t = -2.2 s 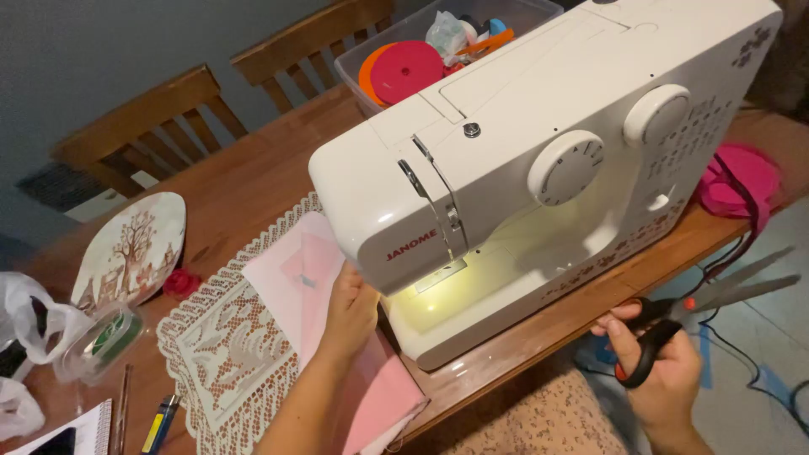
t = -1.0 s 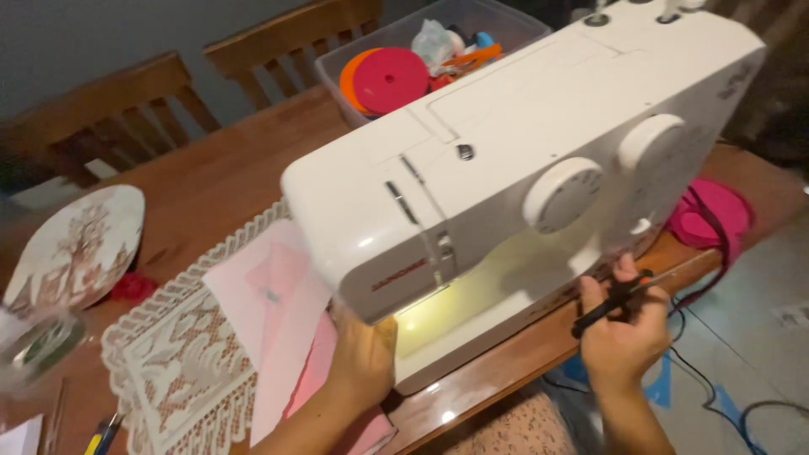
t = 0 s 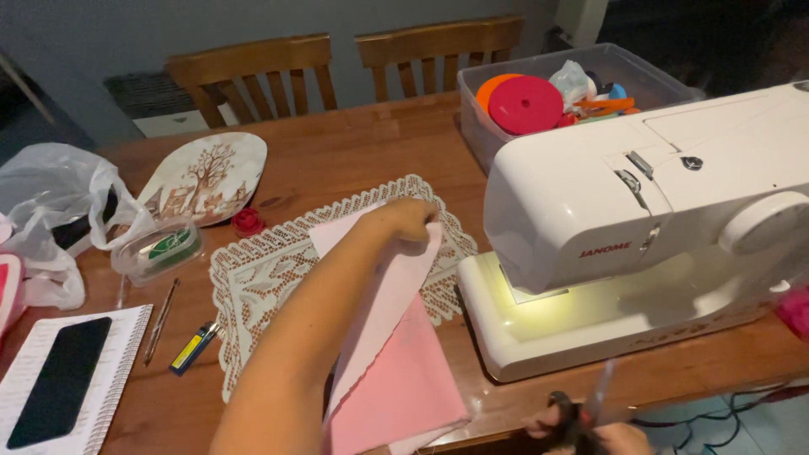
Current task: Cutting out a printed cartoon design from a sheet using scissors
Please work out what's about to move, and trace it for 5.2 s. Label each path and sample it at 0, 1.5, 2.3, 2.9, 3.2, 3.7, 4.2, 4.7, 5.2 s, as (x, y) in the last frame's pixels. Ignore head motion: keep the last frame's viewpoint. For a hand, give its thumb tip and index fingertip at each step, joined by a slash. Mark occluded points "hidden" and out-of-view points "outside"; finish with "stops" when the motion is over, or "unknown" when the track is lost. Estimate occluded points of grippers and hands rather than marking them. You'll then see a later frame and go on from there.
black-handled scissors: (584, 417) (387, 186) (324, 299) (341, 303) (336, 303) (338, 259) outside outside outside
pink fabric sheet with cartoon print: (389, 329) outside (327, 336) (333, 333) (333, 333) (333, 333) (339, 322) (341, 320) (347, 321)
blue and yellow lighter: (192, 349) hidden (189, 316) (194, 287) (196, 274) stops
left hand: (414, 238)/(429, 231) outside (208, 352)/(193, 319) (210, 284)/(216, 257) (269, 330)/(270, 290) (207, 376)/(210, 352) outside outside outside
right hand: (554, 414)/(556, 418) (396, 265)/(408, 241) (358, 322)/(369, 294) (378, 323)/(373, 294) (374, 323)/(368, 292) (343, 307)/(369, 266) outside outside outside

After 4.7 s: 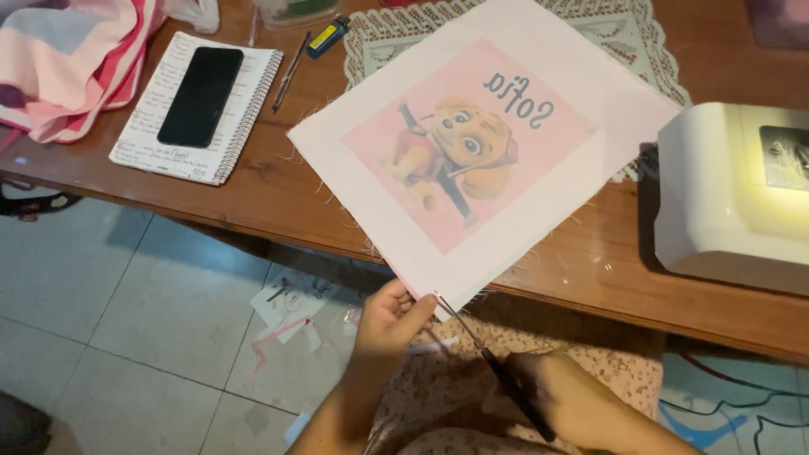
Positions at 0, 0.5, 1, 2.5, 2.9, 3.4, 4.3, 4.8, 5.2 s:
pink fabric sheet with cartoon print: (470, 145) (474, 149) (474, 152) (474, 170) (473, 173) (475, 179) (476, 184) (478, 189) (478, 191)
left hand: (434, 298)/(443, 287) (443, 305)/(451, 297) (449, 312)/(455, 301) (460, 339)/(458, 340) (447, 322)/(447, 332) (453, 332)/(454, 351) (456, 349)/(456, 359) (437, 331)/(443, 336) (441, 339)/(442, 340)
right hand: (491, 400)/(512, 402) (487, 406)/(523, 408) (496, 410)/(540, 416) (494, 394)/(534, 407) (479, 404)/(525, 401) (483, 404)/(521, 402) (483, 393)/(487, 379) (461, 409)/(496, 392) (486, 385)/(511, 394)

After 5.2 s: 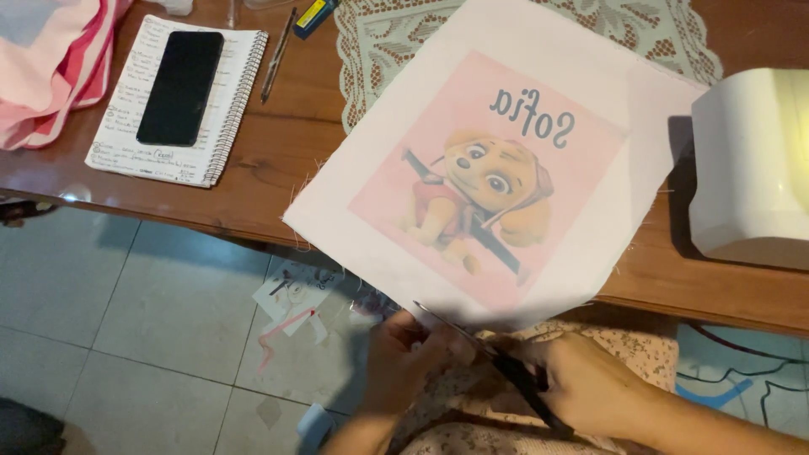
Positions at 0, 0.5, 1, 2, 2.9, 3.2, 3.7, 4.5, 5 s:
black-handled scissors: (490, 354) (483, 352) (471, 345) (465, 347) (443, 339) (440, 338) (436, 338) (418, 332) (405, 327)
pink fabric sheet with cartoon print: (487, 177) (490, 179) (489, 183) (493, 186) (498, 189) (499, 190) (502, 192) (506, 196) (509, 198)
left hand: (456, 339)/(458, 340) (452, 338)/(454, 346) (455, 346)/(462, 349) (419, 325)/(417, 331) (432, 333)/(432, 340) (435, 334)/(432, 348) (438, 339)/(438, 344) (449, 356)/(452, 344) (446, 359)/(450, 349)
right hand: (506, 383)/(532, 391) (479, 402)/(516, 395) (474, 392)/(516, 384) (490, 383)/(520, 389) (449, 397)/(486, 371) (446, 392)/(478, 371) (442, 395)/(496, 373) (423, 398)/(472, 369) (414, 387)/(461, 363)

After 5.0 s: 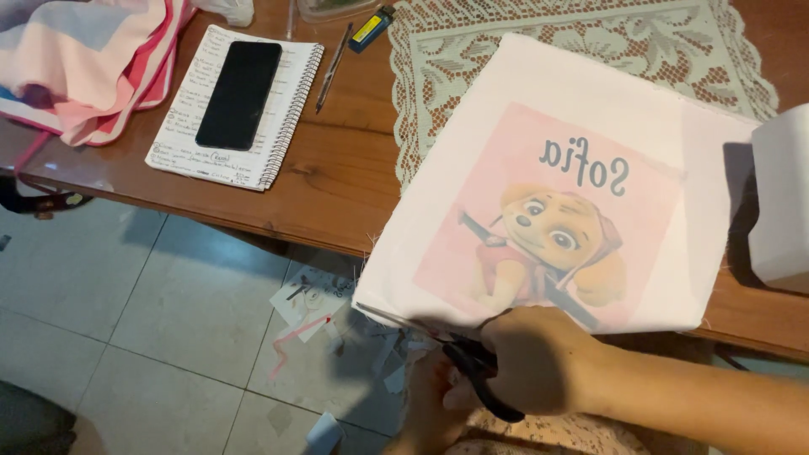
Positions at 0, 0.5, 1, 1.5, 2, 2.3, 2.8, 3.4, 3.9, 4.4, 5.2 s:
black-handled scissors: (442, 339) (427, 333) (416, 328) (407, 326) (397, 317) (478, 269) (499, 131) (495, 119) (539, 113) (715, 185) (592, 401)
pink fabric sheet with cartoon print: (551, 215) (549, 214) (548, 214) (548, 219) (557, 209) (557, 209) (538, 199) (533, 186) (525, 186) (546, 178) (536, 171)
left hand: (480, 374)/(484, 364) (480, 371)/(480, 367) (492, 371)/(484, 375) (488, 368)/(476, 357) (484, 379)/(468, 392) (394, 328)/(398, 320) (265, 120)/(225, 95) (273, 83)/(224, 46) (464, 213)/(452, 160) (458, 281)/(469, 290) (534, 350)/(525, 352)
right hand: (452, 401)/(499, 379) (433, 393)/(490, 361) (456, 366)/(469, 349) (452, 364)/(454, 346) (448, 347)/(457, 338) (524, 298)/(536, 279) (545, 166)/(549, 128) (574, 141)/(504, 113) (560, 155)/(595, 134) (648, 265)/(661, 250) outside

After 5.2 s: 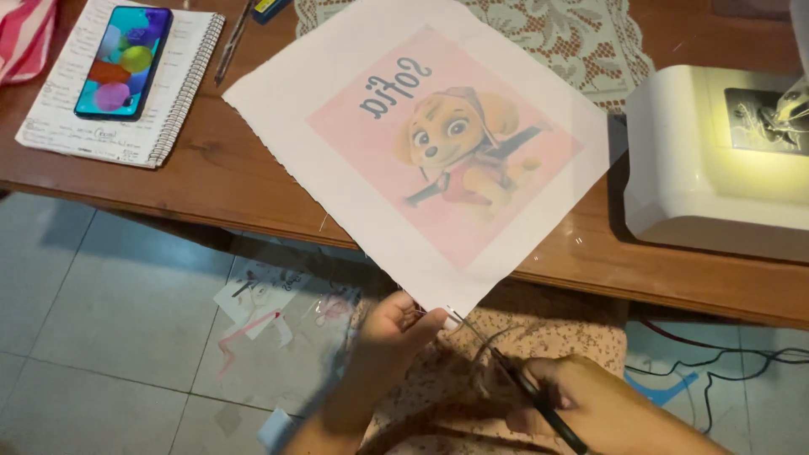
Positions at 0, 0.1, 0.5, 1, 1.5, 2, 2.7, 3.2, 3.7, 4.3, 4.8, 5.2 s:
black-handled scissors: (501, 359) (501, 363) (493, 357) (494, 364) (490, 363) (482, 360) (482, 361) (483, 361) (482, 362) (472, 356) stops
pink fabric sheet with cartoon print: (442, 142) (444, 145) (444, 146) (444, 146) (444, 153) (445, 159) (446, 169) (450, 170) (452, 175) (453, 183) stops
left hand: (442, 314)/(438, 318) (444, 317)/(438, 326) (445, 322)/(435, 331) (444, 325)/(441, 331) (450, 335)/(443, 338) (454, 342)/(451, 347) (462, 348)/(451, 363) (440, 330)/(445, 336) (443, 337)/(454, 346) (454, 352)/(435, 367) (447, 346)/(441, 350) (421, 337)/(434, 338)
right hand: (522, 417)/(537, 415) (508, 404)/(531, 409) (502, 392)/(537, 403) (497, 408)/(546, 416) (489, 404)/(540, 410) (486, 400)/(535, 404) (489, 405)/(531, 409) (478, 416)/(528, 406) (488, 413)/(533, 406) (471, 418)/(517, 401) (479, 408)/(520, 401) (477, 410)/(516, 399)

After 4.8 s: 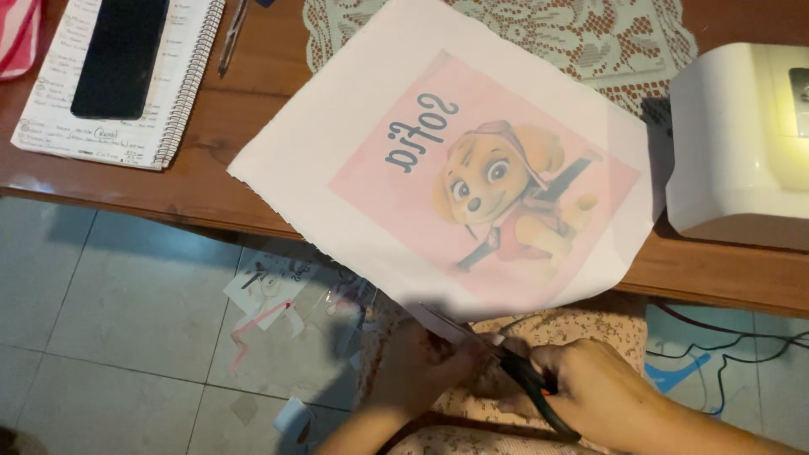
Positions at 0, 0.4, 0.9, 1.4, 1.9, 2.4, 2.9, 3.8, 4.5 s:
black-handled scissors: (498, 355) (497, 354) (492, 354) (486, 351) (477, 345) (481, 351) (474, 344) (461, 339) (463, 341)
pink fabric sheet with cartoon print: (475, 177) (476, 178) (479, 182) (482, 184) (483, 189) (483, 190) (484, 193) (488, 197) (490, 198)
left hand: (472, 345)/(466, 350) (445, 337)/(458, 338) (453, 333)/(465, 342) (465, 345)/(461, 349) (462, 347)/(453, 367) (421, 323)/(428, 315) (432, 325)/(437, 326) (438, 334)/(440, 344) (407, 318)/(410, 314)
right hand: (506, 407)/(548, 400) (504, 409)/(544, 397) (499, 405)/(543, 398) (492, 405)/(536, 393) (493, 393)/(530, 383) (487, 405)/(534, 392) (486, 392)/(534, 383) (472, 399)/(521, 373) (484, 387)/(519, 372)

